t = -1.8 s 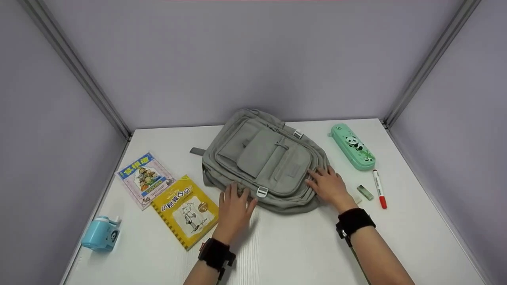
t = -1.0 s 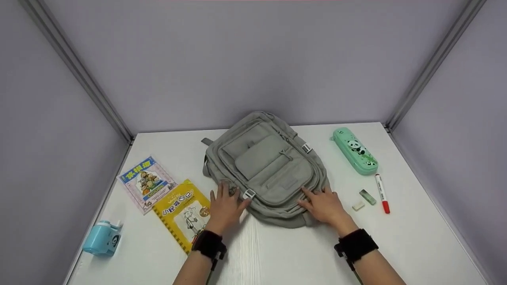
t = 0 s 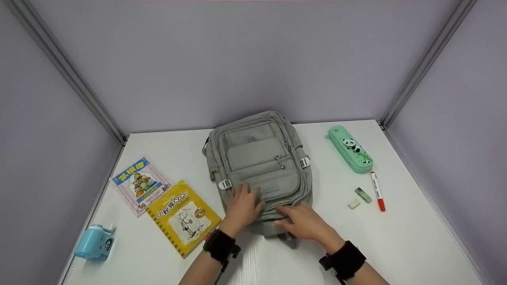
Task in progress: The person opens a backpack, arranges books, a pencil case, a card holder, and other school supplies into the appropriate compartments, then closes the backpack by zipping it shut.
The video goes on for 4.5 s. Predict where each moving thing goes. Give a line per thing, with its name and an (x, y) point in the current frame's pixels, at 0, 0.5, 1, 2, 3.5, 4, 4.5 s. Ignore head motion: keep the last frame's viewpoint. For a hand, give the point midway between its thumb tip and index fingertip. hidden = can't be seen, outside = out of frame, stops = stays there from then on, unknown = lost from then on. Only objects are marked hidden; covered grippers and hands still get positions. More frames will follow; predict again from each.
left hand: (258, 195) (265, 204) (260, 202) (257, 200) stops
right hand: (275, 216) (284, 197) (282, 200) (315, 167) (312, 178) (312, 194) (306, 211)

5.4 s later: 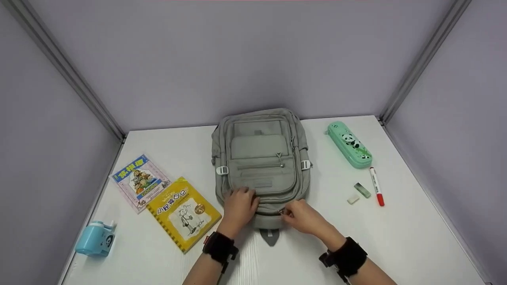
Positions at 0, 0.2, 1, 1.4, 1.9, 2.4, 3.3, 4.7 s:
left hand: (256, 194) (260, 202) (276, 216) (276, 216) (265, 216) (246, 214) (243, 215) (221, 189)
right hand: (283, 218) (284, 218) (274, 215) (281, 211) (287, 213) (301, 209) (268, 212) (273, 205)

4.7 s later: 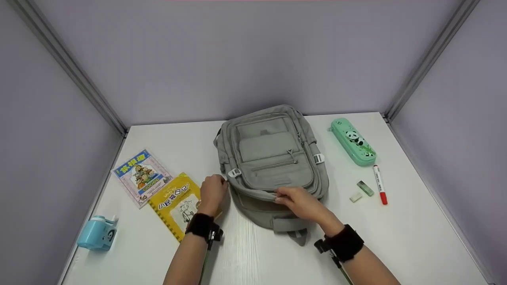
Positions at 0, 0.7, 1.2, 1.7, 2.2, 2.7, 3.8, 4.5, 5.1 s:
gray backpack: (272, 167) (272, 167) (272, 168) (271, 168) (266, 171) (261, 173) (261, 173) (264, 169) hidden
left hand: (222, 185) (224, 179) (238, 174) (266, 194) (247, 181) (229, 154) (194, 154) (189, 205) unknown
right hand: (275, 202) (274, 198) (274, 195) (271, 195) (282, 180) (285, 164) (286, 131) (292, 127) unknown

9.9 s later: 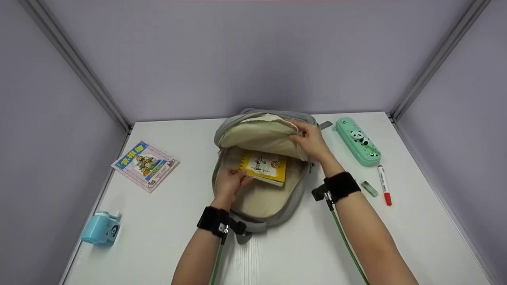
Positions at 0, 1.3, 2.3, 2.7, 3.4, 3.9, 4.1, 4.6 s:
pink exercise book with cartoon cover: (146, 166) (146, 166) (153, 168) (175, 167) (188, 171) (188, 171) (188, 170) (186, 164)
left hand: (241, 170) (179, 175) (176, 183) (187, 190) (180, 191) (179, 199) (180, 199) (171, 181)

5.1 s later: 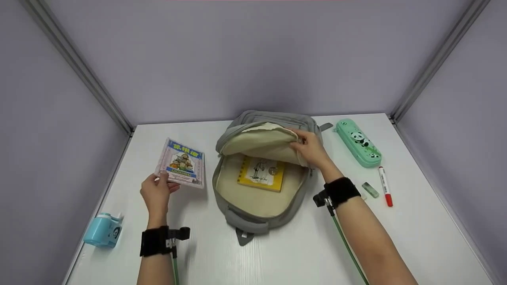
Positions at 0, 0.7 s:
pink exercise book with cartoon cover: (181, 163) (191, 175)
left hand: (164, 172) (152, 173)

